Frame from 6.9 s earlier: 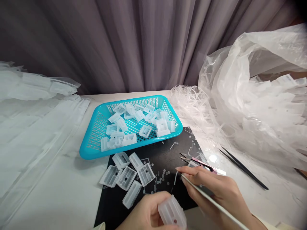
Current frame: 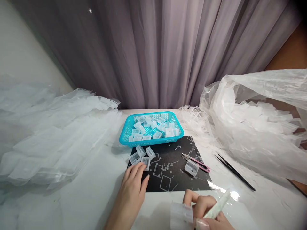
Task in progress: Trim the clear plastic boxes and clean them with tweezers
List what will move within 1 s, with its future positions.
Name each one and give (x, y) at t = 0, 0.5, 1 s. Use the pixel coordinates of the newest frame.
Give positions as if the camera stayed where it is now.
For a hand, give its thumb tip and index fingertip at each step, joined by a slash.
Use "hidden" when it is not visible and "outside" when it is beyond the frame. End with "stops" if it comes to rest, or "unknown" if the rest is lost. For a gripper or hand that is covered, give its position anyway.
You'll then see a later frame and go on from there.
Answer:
clear plastic box: (145, 164) (157, 175) (172, 187)
left hand: (146, 173)/(149, 168) (148, 173)/(151, 174) (163, 182)/(166, 180)

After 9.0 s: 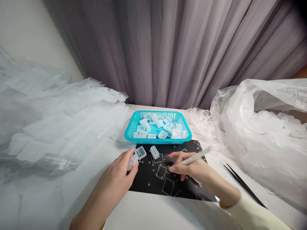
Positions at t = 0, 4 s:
clear plastic box: (154, 152) (156, 193)
left hand: (135, 160)/(137, 151) (153, 187)/(161, 193)

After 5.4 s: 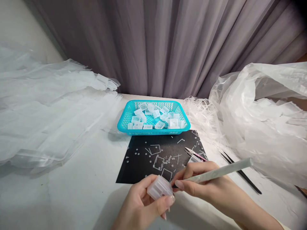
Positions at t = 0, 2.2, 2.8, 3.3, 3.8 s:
white craft knife: (213, 174) (213, 162) (213, 179) outside (301, 95)
clear plastic box: (160, 188) (162, 203) (168, 193) hidden hidden
left hand: (178, 194)/(171, 197) (165, 221)/(165, 214) (183, 197)/(167, 165) unknown
right hand: (177, 185)/(191, 197) (186, 154)/(187, 162) (187, 217)/(197, 206) (291, 74)/(286, 72) (272, 87)/(271, 95)

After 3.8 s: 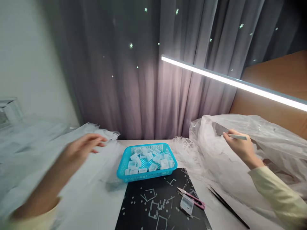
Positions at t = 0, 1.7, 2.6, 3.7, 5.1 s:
white craft knife: (236, 136) (245, 132) (242, 132) (238, 134) (201, 168)
clear plastic box: (187, 204) (187, 204) (187, 204) (194, 192) (185, 183)
handful of clear plastic boxes: hidden (168, 160) (161, 146) (164, 178) (164, 178)
left hand: (99, 135)/(105, 139) (176, 159)/(175, 154) (167, 141)/(169, 133) (197, 196)/(199, 183) (185, 179)/(193, 178)
right hand: (221, 132)/(224, 136) (212, 129)/(213, 133) (212, 129)/(214, 134) (210, 132)/(211, 135) (190, 175)/(195, 180)

